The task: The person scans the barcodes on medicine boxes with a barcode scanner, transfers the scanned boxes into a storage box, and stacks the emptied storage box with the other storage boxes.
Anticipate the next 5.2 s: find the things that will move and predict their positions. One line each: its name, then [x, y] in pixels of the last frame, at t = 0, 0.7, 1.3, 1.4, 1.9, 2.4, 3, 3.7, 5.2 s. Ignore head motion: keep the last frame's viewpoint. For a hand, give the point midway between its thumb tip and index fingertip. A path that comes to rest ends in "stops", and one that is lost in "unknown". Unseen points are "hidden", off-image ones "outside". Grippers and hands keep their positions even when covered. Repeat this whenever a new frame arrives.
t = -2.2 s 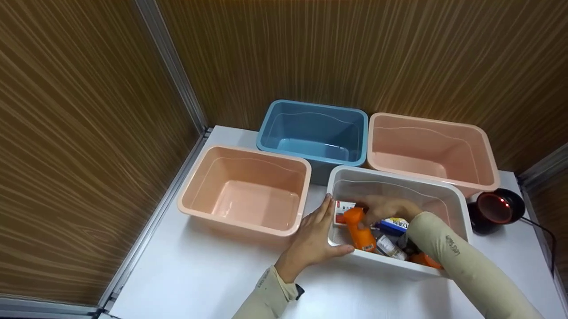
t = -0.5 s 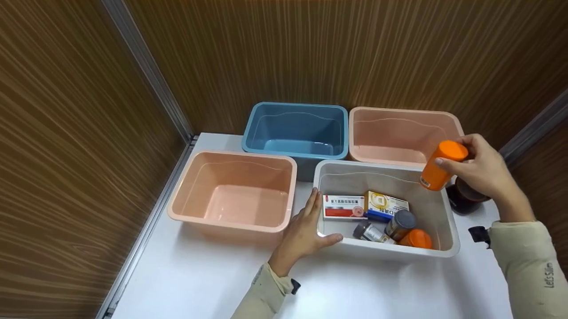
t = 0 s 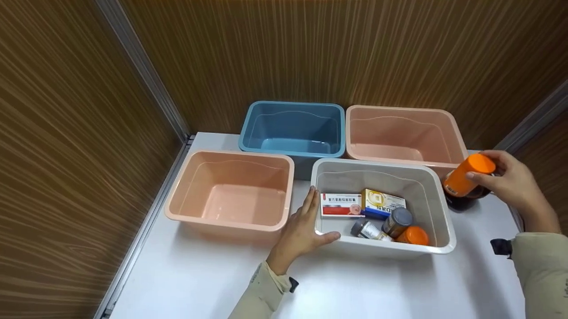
orange pill bottle: [468, 175] [463, 192] [463, 189] [464, 189] [469, 187] [473, 182] [475, 183] [486, 184] [433, 131]
right hand: [477, 162] [468, 179] [472, 173] [472, 171] [481, 173] [480, 170] [488, 171] [493, 167] [440, 112]

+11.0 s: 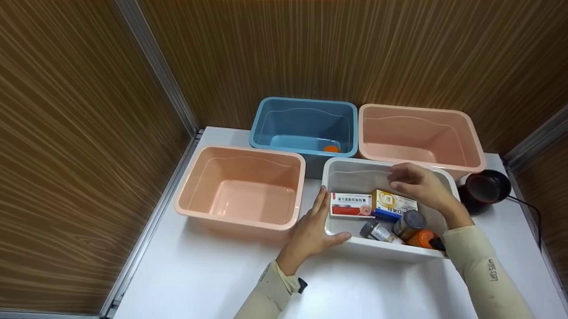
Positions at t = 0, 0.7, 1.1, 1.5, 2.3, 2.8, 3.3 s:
gray-capped bottle with white and yellow label: [380, 233] [380, 233] [380, 233] [381, 236] [374, 223] [370, 214] [393, 177]
right hand: [394, 177] [370, 213] [368, 221] [368, 233] [365, 236] [361, 206] [394, 159]

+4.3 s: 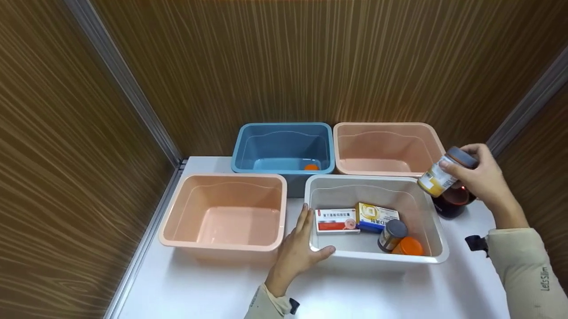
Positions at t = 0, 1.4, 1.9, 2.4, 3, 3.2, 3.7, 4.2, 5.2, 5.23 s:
gray-capped bottle with white and yellow label: [446, 172] [468, 202] [469, 204] [464, 197] [460, 199] [459, 199] [461, 200] [460, 202] [458, 195] [458, 195]
right hand: [456, 157] [474, 192] [476, 195] [471, 182] stops

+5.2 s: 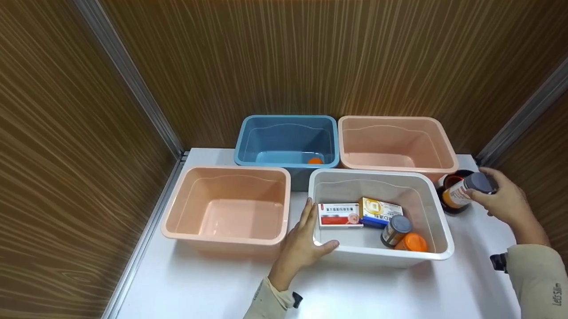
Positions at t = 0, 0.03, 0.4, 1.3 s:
gray-capped bottle with white and yellow label: [465, 191] [465, 191] [467, 191] [426, 147]
right hand: [477, 177] [477, 177] [480, 176] [434, 136]

